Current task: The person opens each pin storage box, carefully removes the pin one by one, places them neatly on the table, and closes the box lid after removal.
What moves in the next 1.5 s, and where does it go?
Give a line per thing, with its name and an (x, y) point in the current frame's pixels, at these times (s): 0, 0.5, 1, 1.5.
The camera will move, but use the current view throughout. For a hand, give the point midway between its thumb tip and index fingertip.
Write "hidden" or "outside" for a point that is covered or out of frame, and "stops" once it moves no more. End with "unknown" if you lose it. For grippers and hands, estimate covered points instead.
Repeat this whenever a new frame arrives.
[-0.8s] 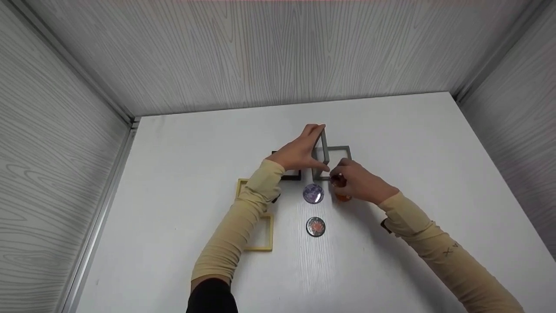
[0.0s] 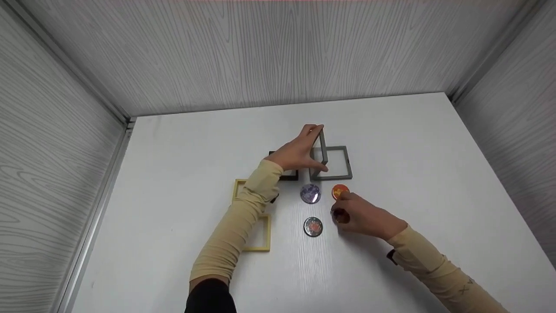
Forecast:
right hand: (332, 216) (335, 225) (334, 210) (335, 161)

